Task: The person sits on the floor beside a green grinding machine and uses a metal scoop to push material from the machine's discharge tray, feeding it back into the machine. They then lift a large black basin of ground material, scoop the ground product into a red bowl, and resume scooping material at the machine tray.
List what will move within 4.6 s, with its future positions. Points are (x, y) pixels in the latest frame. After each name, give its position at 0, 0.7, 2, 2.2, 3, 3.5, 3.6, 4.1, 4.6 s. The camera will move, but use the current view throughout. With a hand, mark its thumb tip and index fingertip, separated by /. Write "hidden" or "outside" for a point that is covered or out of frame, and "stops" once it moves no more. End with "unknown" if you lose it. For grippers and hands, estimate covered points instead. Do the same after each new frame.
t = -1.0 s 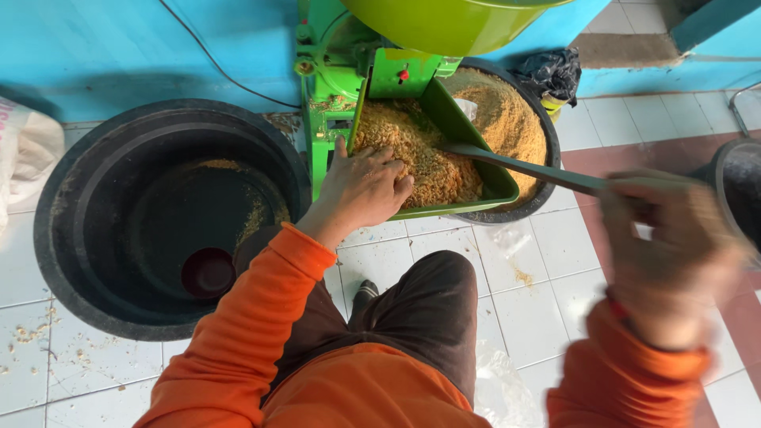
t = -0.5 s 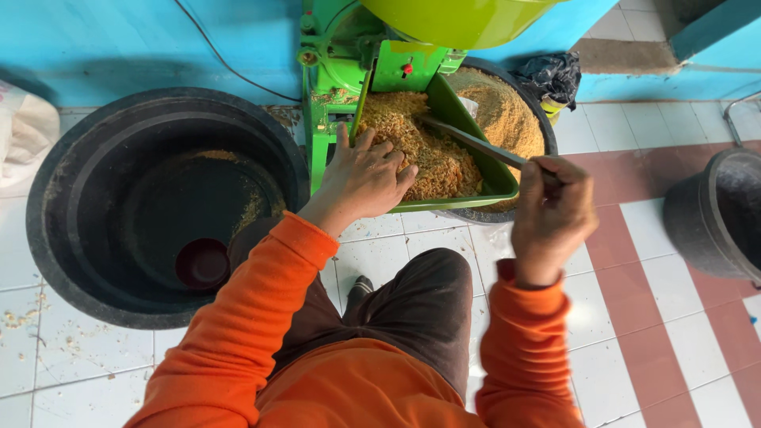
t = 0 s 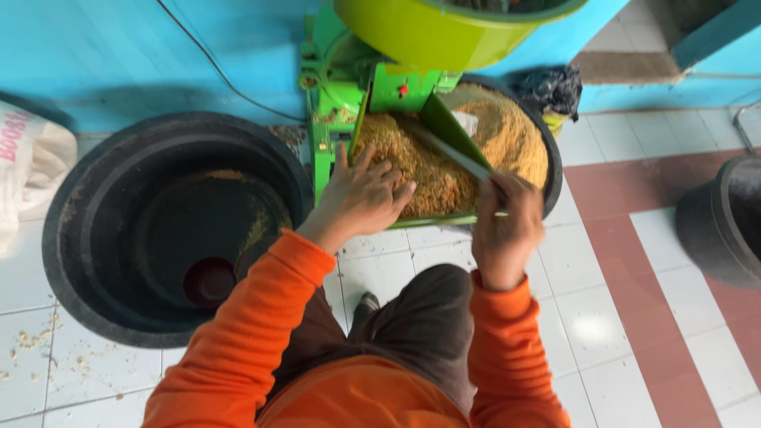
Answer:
long-handled metal scoop: (454, 155) (455, 157) (458, 155) (429, 153) (433, 158) (490, 176) (503, 179) (488, 169) (532, 196)
left hand: (410, 190)/(395, 175) (401, 183)/(385, 179) (394, 183)/(375, 185) (396, 180)/(379, 185) (397, 179)/(379, 179) (399, 184)/(386, 184) (400, 184)/(390, 182) (395, 182)/(383, 181) (420, 184)/(420, 175)
right hand: (489, 183)/(499, 176) (507, 182)/(513, 181) (496, 179)/(506, 175) (453, 178)/(460, 172) (453, 191)/(459, 184) (549, 202)/(554, 204) (555, 202)/(562, 204) (530, 194)/(536, 188) (624, 253)/(623, 263)

